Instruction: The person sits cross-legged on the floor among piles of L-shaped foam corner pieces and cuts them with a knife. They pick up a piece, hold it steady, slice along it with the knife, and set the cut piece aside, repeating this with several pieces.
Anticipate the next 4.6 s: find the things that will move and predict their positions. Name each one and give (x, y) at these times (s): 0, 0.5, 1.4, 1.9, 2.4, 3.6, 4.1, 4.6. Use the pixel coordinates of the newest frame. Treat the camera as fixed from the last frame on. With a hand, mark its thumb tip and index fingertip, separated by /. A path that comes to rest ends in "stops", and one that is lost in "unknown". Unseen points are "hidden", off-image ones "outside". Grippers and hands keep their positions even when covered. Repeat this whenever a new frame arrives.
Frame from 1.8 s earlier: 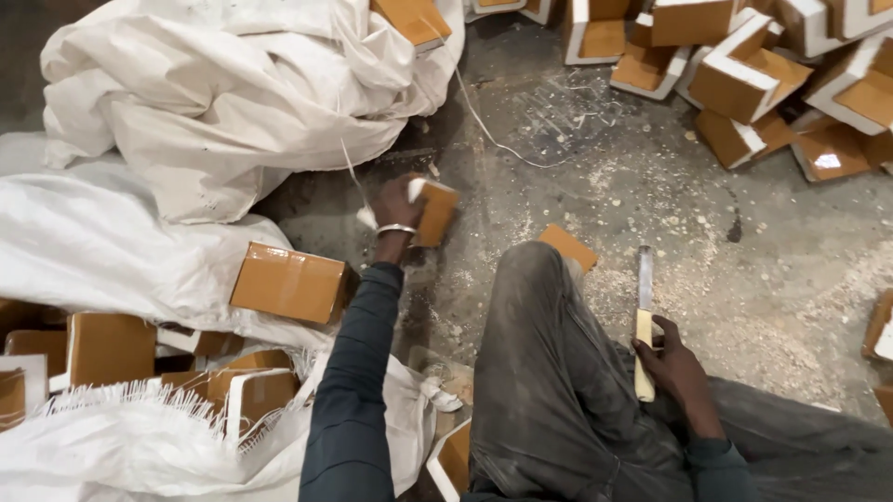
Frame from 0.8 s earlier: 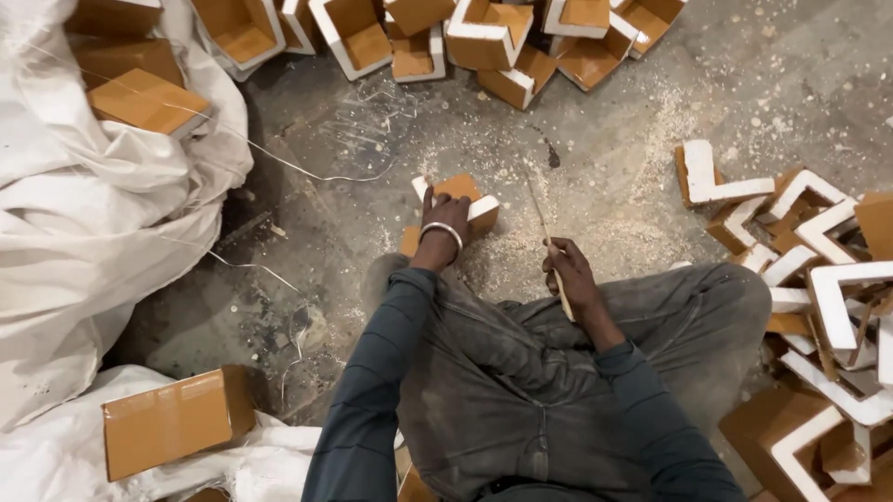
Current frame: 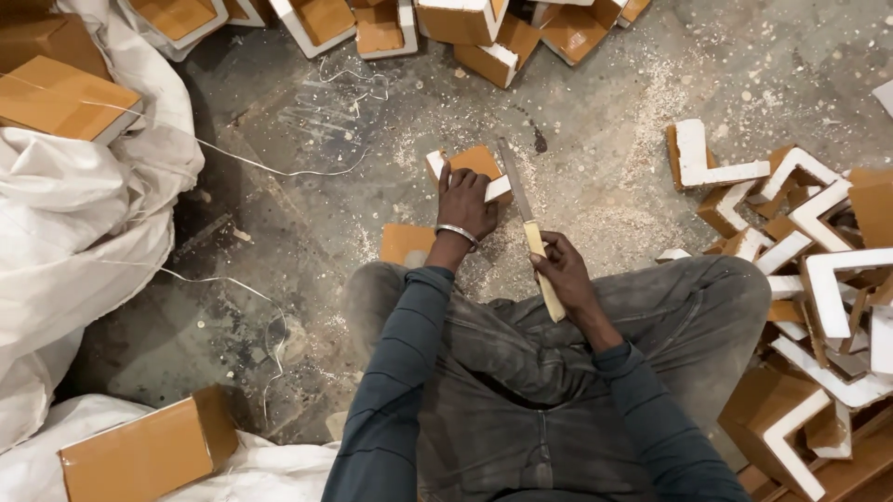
knife with cream handle: (532, 229) (526, 206) (534, 214) (535, 220) (552, 236) (539, 218) (529, 229) (529, 229)
left hand: (492, 204)/(488, 183) (496, 204)/(490, 183) (543, 212)/(548, 188) (542, 212)/(547, 203) (558, 233)/(564, 196) (555, 230)/(559, 219) (522, 189)/(526, 165) (523, 190)/(527, 172)
right hand: (530, 255)/(530, 238) (534, 237)/(537, 215) (535, 242)/(527, 228) (530, 244)/(522, 241) (557, 243)/(546, 248) (557, 237)/(533, 255) (546, 247)/(511, 261) (546, 244)/(510, 261)

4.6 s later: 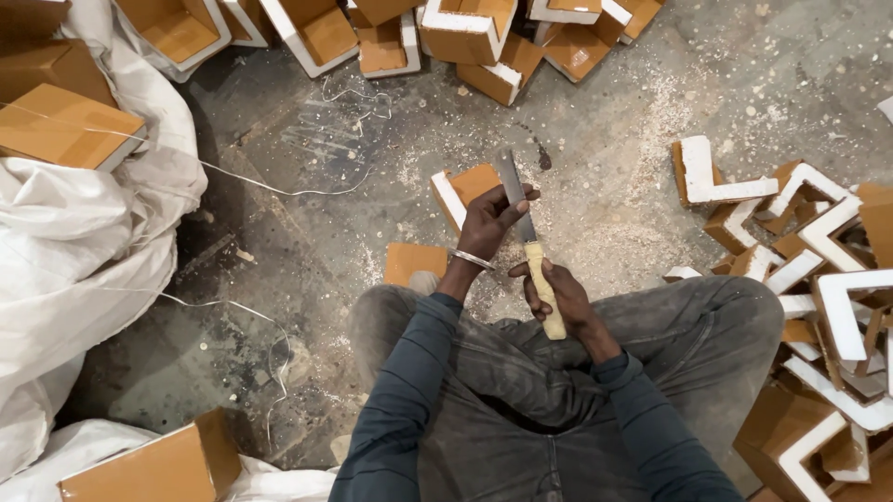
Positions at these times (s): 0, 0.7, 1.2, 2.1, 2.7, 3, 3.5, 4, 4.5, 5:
knife with cream handle: (532, 244) (542, 242) (544, 244) (546, 246) (544, 246) (542, 245) (547, 232) (518, 237) (515, 239) (525, 256)
left hand: (525, 205)/(529, 187) (497, 183)/(532, 177) (496, 185)/(530, 178) (495, 186)/(531, 179) (495, 186)/(531, 180) (494, 186)/(530, 180) (473, 177)/(473, 164) (484, 224)/(474, 212) (483, 227)/(472, 213) (486, 223)/(478, 209)
right hand: (549, 259)/(513, 275) (560, 255)/(536, 274) (559, 257)/(543, 276) (560, 256)/(543, 276) (559, 257)/(541, 278) (557, 258)/(540, 278) (560, 246)/(534, 258) (523, 262)/(529, 241) (518, 261)/(525, 243) (530, 280)/(539, 262)

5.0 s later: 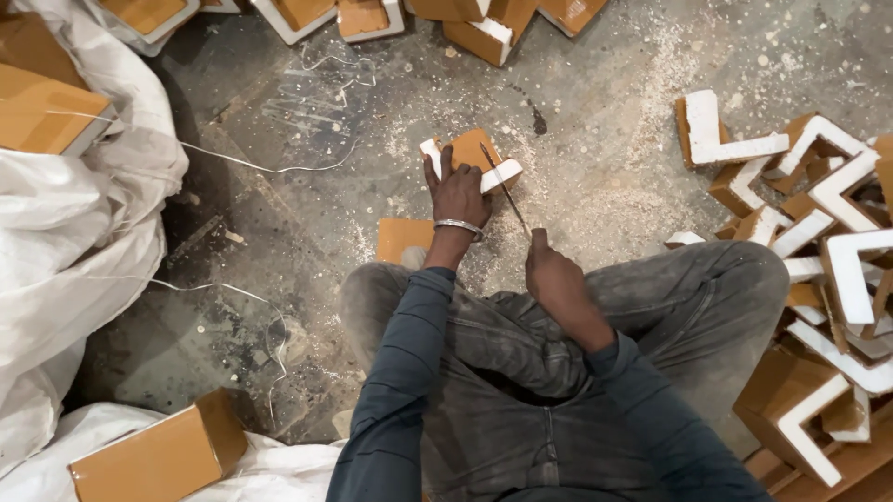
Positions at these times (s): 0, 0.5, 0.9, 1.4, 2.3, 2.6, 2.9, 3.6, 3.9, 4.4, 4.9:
knife with cream handle: (526, 229) (515, 209) (530, 234) (523, 206) (513, 208) (514, 210) (519, 223) (503, 201) (517, 229) (516, 236) (520, 239)
right hand: (532, 254)/(541, 235) (525, 234)/(531, 221) (532, 257)/(541, 244) (525, 228)/(533, 220) (524, 231)/(529, 218) (522, 231)/(527, 221) (531, 252)/(535, 237) (514, 227)/(518, 200) (528, 260)/(532, 232) (530, 269)/(533, 241) (530, 263)/(532, 240)

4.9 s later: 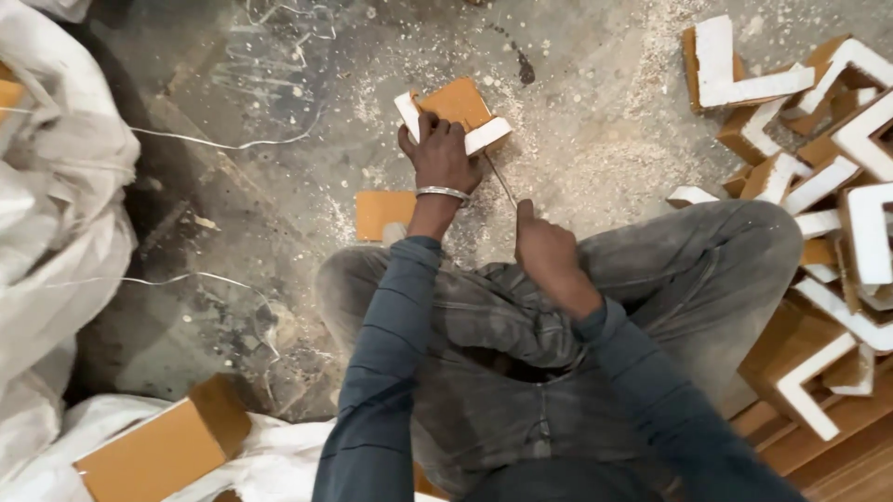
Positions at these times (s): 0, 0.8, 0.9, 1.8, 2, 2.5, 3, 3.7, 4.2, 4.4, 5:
knife with cream handle: (513, 201) (489, 169) (496, 185) (512, 218) (512, 222) (512, 229) (511, 215) (497, 187) (490, 187) (521, 231) (519, 238)
brown-taped L-shaped foam corner piece: (453, 119) (448, 116) (453, 129) (467, 163) (465, 167) (468, 166) (473, 155) (476, 146) stops
left hand: (472, 156)/(460, 139) (470, 154)/(457, 137) (469, 155)/(456, 138) (498, 111)/(461, 121) (498, 113)/(462, 119) (495, 104)/(463, 125) (492, 91)/(465, 115) (490, 80)/(463, 101) (486, 76)/(461, 103) (483, 73)/(460, 114) (490, 78)/(461, 110)
right hand: (525, 227)/(526, 201) (503, 200)/(506, 180) (502, 206)/(508, 193) (532, 249)/(533, 219) (530, 251)/(533, 222) (529, 253)/(533, 238) (526, 251)/(528, 224) (512, 223)/(512, 187) (505, 215)/(504, 187) (535, 260)/(533, 228) (528, 263)/(534, 245)

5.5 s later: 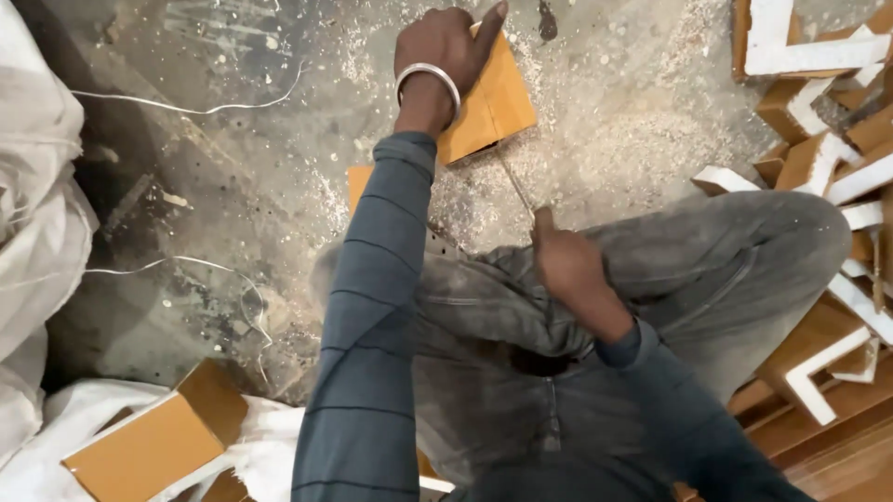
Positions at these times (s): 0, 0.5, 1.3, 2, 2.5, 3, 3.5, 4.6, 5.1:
knife with cream handle: (527, 205) (492, 149) (493, 158) (515, 192) (496, 200) (490, 197) (477, 149) (530, 209) (503, 183)
brown-taped L-shaped foam corner piece: (479, 95) (468, 101) (464, 88) (454, 81) (448, 89) (444, 92) (438, 91) (450, 87) (448, 83)
left hand: (496, 15)/(462, 51) (495, 50)/(460, 15) (522, 97)/(459, 23) (503, 77)/(432, 17) (499, 90)/(439, 20) (487, 95)/(438, 24) (480, 77)/(423, 24) (489, 62)/(443, 20) (480, 45)/(427, 5)
right hand: (537, 239)/(544, 214) (502, 178)/(504, 155) (498, 185)/(503, 167) (521, 229)/(524, 191) (510, 239)/(511, 211) (502, 235)/(501, 206) (485, 175)/(488, 157) (527, 237)/(538, 214) (510, 210)/(513, 189)

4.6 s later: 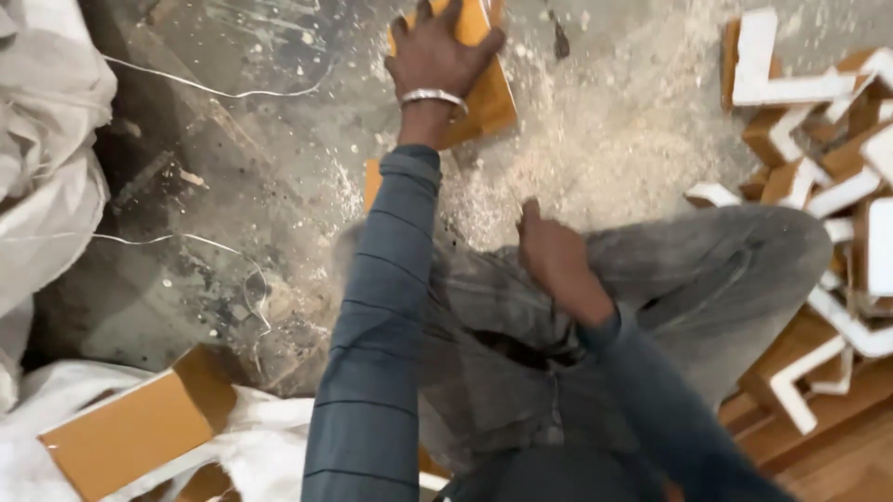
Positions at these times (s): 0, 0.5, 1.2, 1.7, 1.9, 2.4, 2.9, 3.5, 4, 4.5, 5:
knife with cream handle: (525, 199) (500, 171) (505, 173) (507, 184) (500, 171) (503, 169) (498, 174) (499, 170) (508, 168) stops
brown-taped L-shaped foam corner piece: (458, 72) (456, 68) (462, 66) (462, 68) (459, 62) (460, 64) (459, 63) (461, 60) (466, 60) (469, 64) (476, 73)
left hand: (497, 50)/(455, 9) (490, 32)/outside (496, 33)/outside (501, 39)/(453, 2) (502, 43)/(453, 1) (479, 41)/outside (500, 49)/(460, 9) (496, 34)/outside (460, 36)/(449, 2) (466, 40)/(470, 19) (478, 54)/(484, 52)
right hand: (521, 225)/(532, 205) (506, 197)/(510, 178) (502, 188)/(510, 173) (504, 198)/(516, 191) (497, 186)/(508, 174) (498, 184)/(509, 177) (495, 188)/(505, 185) (495, 184)/(507, 172) (504, 183)/(512, 171) (505, 186)/(510, 178) (504, 186)/(505, 173)

